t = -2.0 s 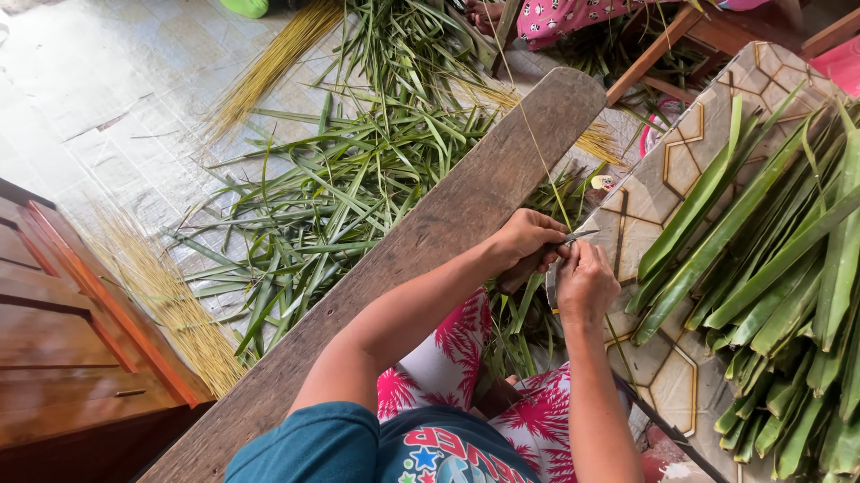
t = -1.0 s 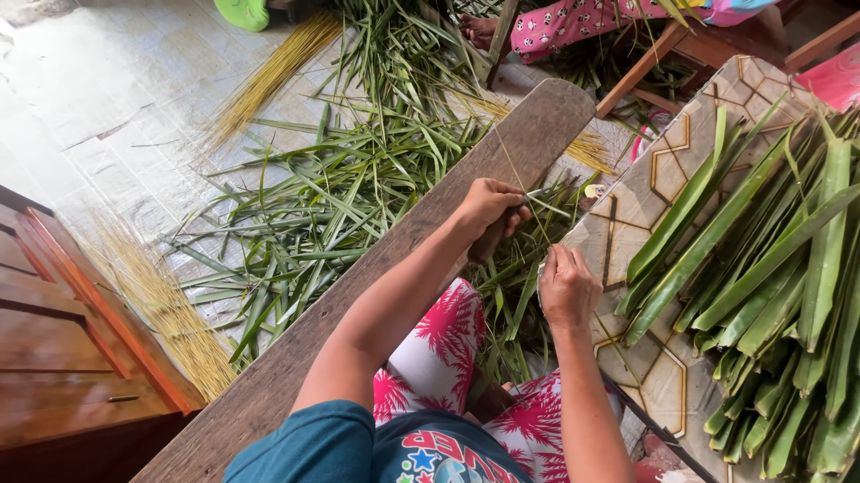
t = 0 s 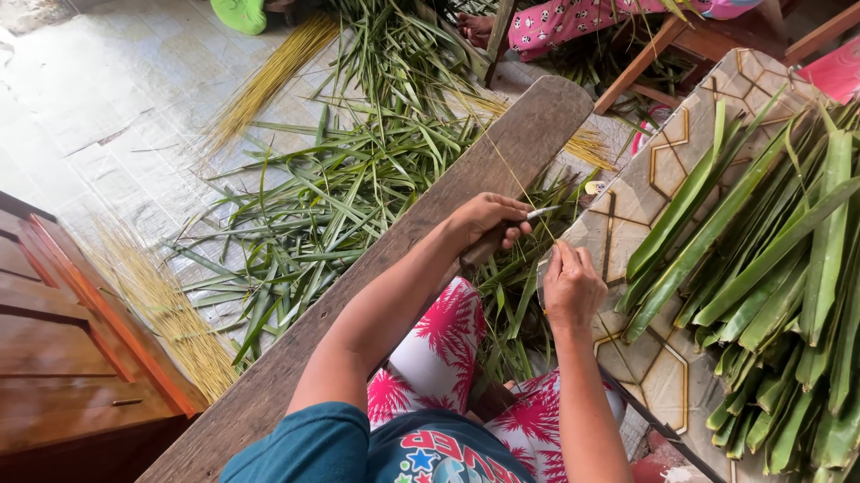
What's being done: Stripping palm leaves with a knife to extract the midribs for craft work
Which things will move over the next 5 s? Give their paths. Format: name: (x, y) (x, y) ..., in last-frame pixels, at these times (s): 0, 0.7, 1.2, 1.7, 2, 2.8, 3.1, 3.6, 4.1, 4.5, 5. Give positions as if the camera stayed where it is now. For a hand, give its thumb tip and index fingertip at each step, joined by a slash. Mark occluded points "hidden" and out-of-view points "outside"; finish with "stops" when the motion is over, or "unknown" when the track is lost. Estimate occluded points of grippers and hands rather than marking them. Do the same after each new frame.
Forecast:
small knife with wooden handle: (508, 228) (437, 181) (497, 224) (510, 236) (493, 215) (410, 167) (450, 211) (510, 248) (454, 199) (403, 176) (362, 162)
thin yellow-green palm midrib: (536, 212) (520, 216) (537, 212) (537, 209) (536, 213) (512, 216) (531, 211) (534, 214) (518, 215) (504, 213) (580, 178)
left hand: (521, 213)/(530, 208) (446, 145)/(448, 137) (518, 206)/(525, 201) (528, 220)/(535, 212) (508, 192)/(514, 185) (411, 127)/(412, 116) (482, 171)/(488, 166) (529, 230)/(535, 225) (470, 170)/(475, 161) (413, 140)/(416, 131) (343, 128)/(337, 119)
right hand: (555, 245)/(557, 242) (548, 249)/(550, 245) (557, 246)/(561, 243) (558, 247)/(558, 245) (554, 247)/(556, 246) (544, 249)/(544, 251) (553, 248)/(555, 245) (552, 247)/(555, 245) (546, 251)/(547, 251) (560, 270)/(556, 271) (641, 281)/(630, 278)

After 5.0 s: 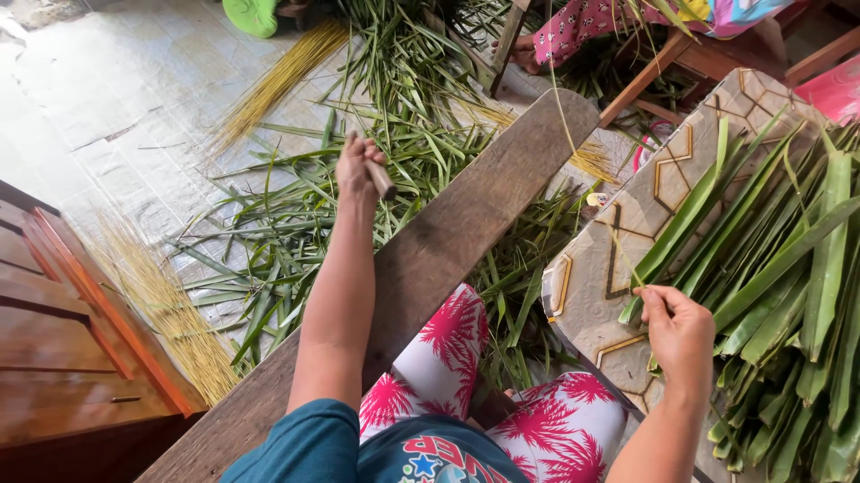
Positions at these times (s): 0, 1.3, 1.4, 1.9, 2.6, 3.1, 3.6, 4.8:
small knife with wooden handle: (372, 168) (533, 273) (530, 275) (524, 266) (500, 231) (434, 187) (521, 265) (524, 266)
thin yellow-green palm midrib: (591, 190) (534, 173) (532, 174) (527, 182) (516, 180) (498, 190) (521, 185) (521, 184)
left hand: (355, 134)/(349, 124) (552, 252)/(559, 244) (551, 251)/(558, 244) (545, 247)/(551, 242) (518, 208)/(521, 204) (436, 150)/(437, 143) (542, 247)/(548, 241) (545, 251)/(552, 246)
right hand: (650, 295)/(639, 291) (568, 260)/(568, 260) (568, 260)/(568, 258) (562, 258)/(560, 257) (553, 260)/(553, 261) (554, 263)/(552, 263) (560, 258)/(563, 253) (560, 259)/(562, 255)

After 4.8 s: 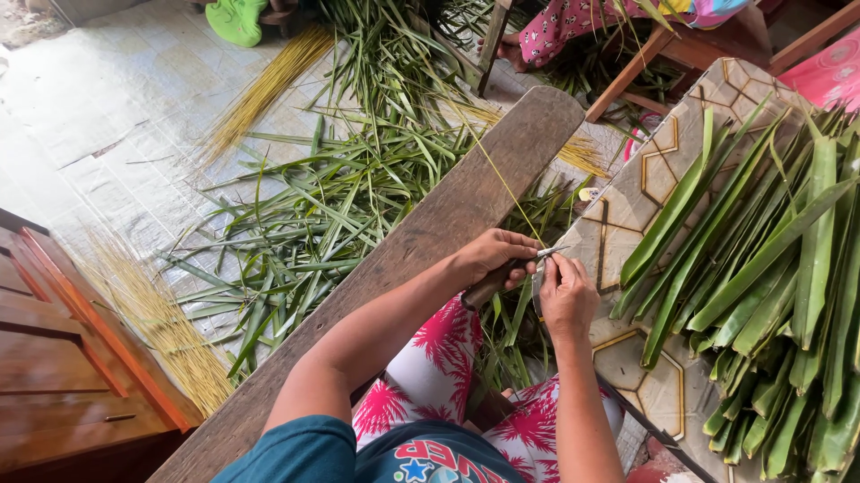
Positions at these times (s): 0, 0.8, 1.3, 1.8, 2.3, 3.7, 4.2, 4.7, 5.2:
small knife with wooden handle: (512, 267) (509, 264) (499, 248) (439, 207) (514, 272) (507, 267) (476, 232) (421, 188) (507, 263)
thin yellow-green palm midrib: (505, 185) (504, 186) (506, 187) (487, 198) (516, 172) (512, 180) (501, 184) (483, 195) (510, 181)
left hand: (532, 252)/(539, 246) (530, 246)/(536, 244) (519, 229)/(525, 225) (449, 166)/(453, 161) (537, 248)/(542, 240) (533, 248)/(539, 243) (496, 200)/(501, 193) (417, 144)/(419, 136) (531, 246)/(538, 237)
right hand: (548, 259)/(550, 255) (545, 257)/(546, 253) (543, 256)/(543, 250) (537, 260)/(537, 253) (554, 258)/(547, 256) (550, 256)/(544, 256) (550, 257)/(540, 257) (544, 261)/(534, 265) (553, 257)/(553, 252)

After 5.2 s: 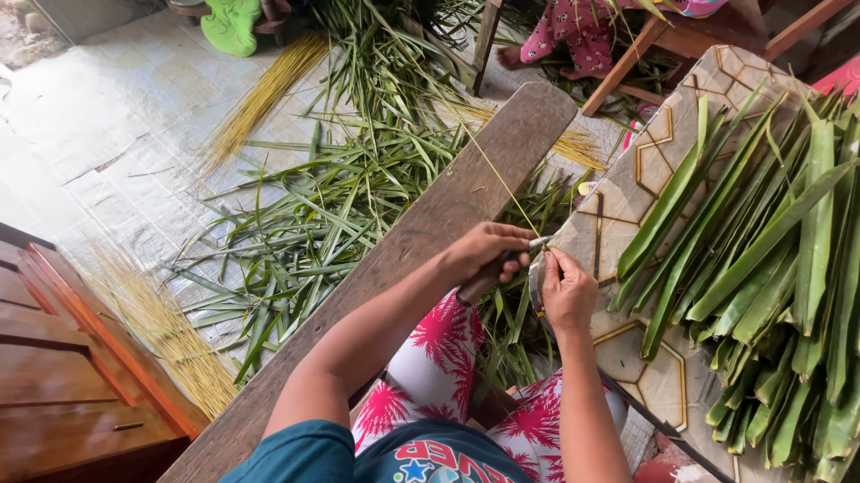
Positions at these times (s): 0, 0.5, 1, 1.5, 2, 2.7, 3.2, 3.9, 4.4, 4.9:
small knife with wooden handle: (501, 262) (487, 244) (425, 201) (431, 208) (490, 261) (502, 274) (500, 262) (486, 261) (488, 248) (490, 246)
thin yellow-green palm midrib: (501, 180) (497, 181) (477, 195) (512, 168) (596, 169) (678, 329) (666, 347) (618, 330) (597, 312) (596, 311)
left hand: (524, 244)/(531, 234) (507, 222)/(513, 214) (434, 163)/(436, 155) (432, 156)/(435, 161) (520, 252)/(514, 251) (517, 263)/(526, 243) (521, 228)/(521, 237) (507, 223)/(503, 234) (508, 217)/(505, 228) (508, 216)/(505, 227)
right hand: (547, 254)/(546, 249) (543, 255)/(539, 252) (538, 259)/(531, 259) (555, 255)/(543, 250) (580, 249)/(569, 245) (551, 257)/(559, 254) (533, 259)/(543, 254) unknown

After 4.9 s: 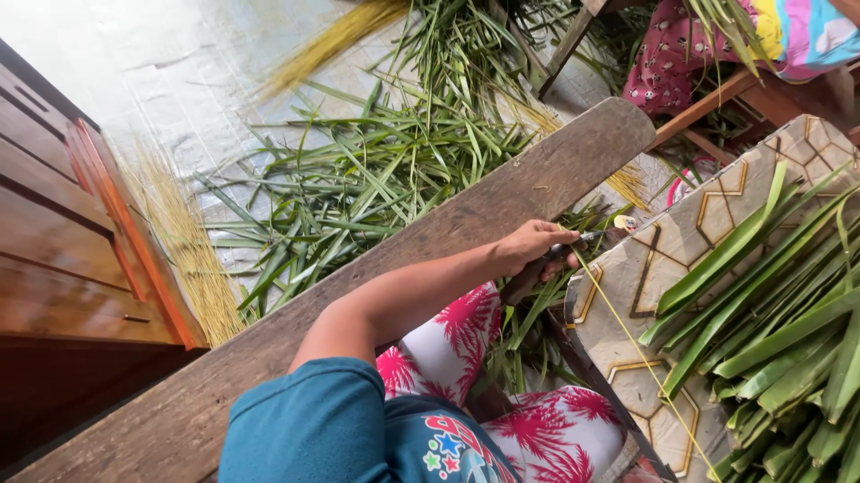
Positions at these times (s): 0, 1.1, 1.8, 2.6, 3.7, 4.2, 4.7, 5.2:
small knife with wooden handle: (548, 259) (549, 271) (553, 273) (556, 263) (546, 255) (539, 241) (531, 229) (487, 189)
thin yellow-green palm midrib: (641, 353) (627, 302) (601, 279) (593, 292) (597, 282) (595, 283) (592, 281) (604, 278)
left hand: (576, 235)/(569, 244) (581, 246)/(578, 258) (578, 258)/(587, 254) (580, 252)/(588, 249) (577, 243)/(585, 240) (572, 227)/(577, 223) (560, 211)/(566, 204) (517, 153)/(520, 143)
right hand: outside (635, 332)/(626, 325) (599, 286)/(593, 281) (595, 268)/(587, 265) (599, 273)/(592, 263) (595, 273)/(586, 266) (590, 274)/(580, 267) (606, 272)/(594, 265)

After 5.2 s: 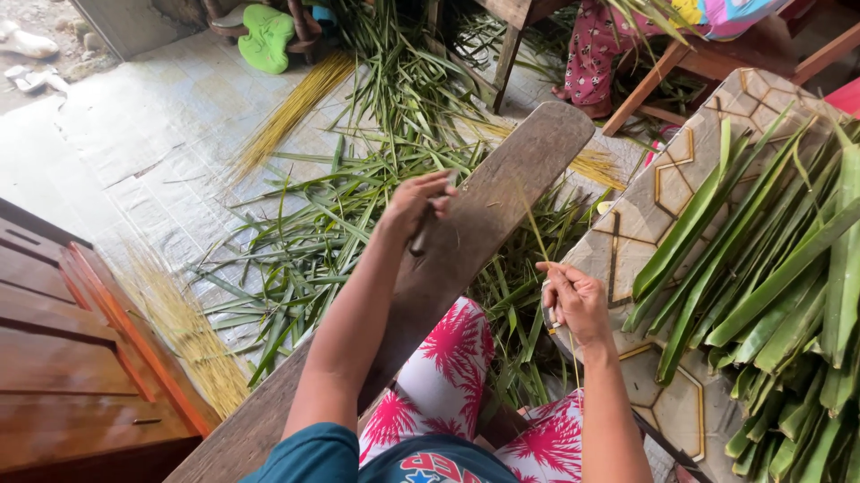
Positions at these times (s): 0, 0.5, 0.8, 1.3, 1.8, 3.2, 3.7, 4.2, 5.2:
small knife with wooden handle: (429, 217) (501, 273) (483, 248) (443, 212) (491, 257) (441, 222) (415, 194) (444, 233) (419, 215)
thin yellow-green palm midrib: (552, 275) (551, 280) (545, 281) (539, 279) (546, 272) (535, 276) (531, 276) (546, 262) (530, 276)
left hand: (445, 177)/(448, 167) (526, 256)/(535, 247) (500, 224)/(507, 217) (448, 178)/(449, 168) (515, 233)/(524, 224) (458, 186)/(466, 176) (415, 156)/(417, 146) (469, 193)/(475, 186) (436, 177)/(441, 169)
right hand: (552, 270)/(540, 265) (547, 277)/(538, 270) (542, 279)/(531, 273) (540, 281)/(528, 276) (542, 274)/(536, 266) (538, 284)/(532, 278) (536, 287)/(530, 279) (548, 276)/(544, 268) (534, 287)/(531, 279)

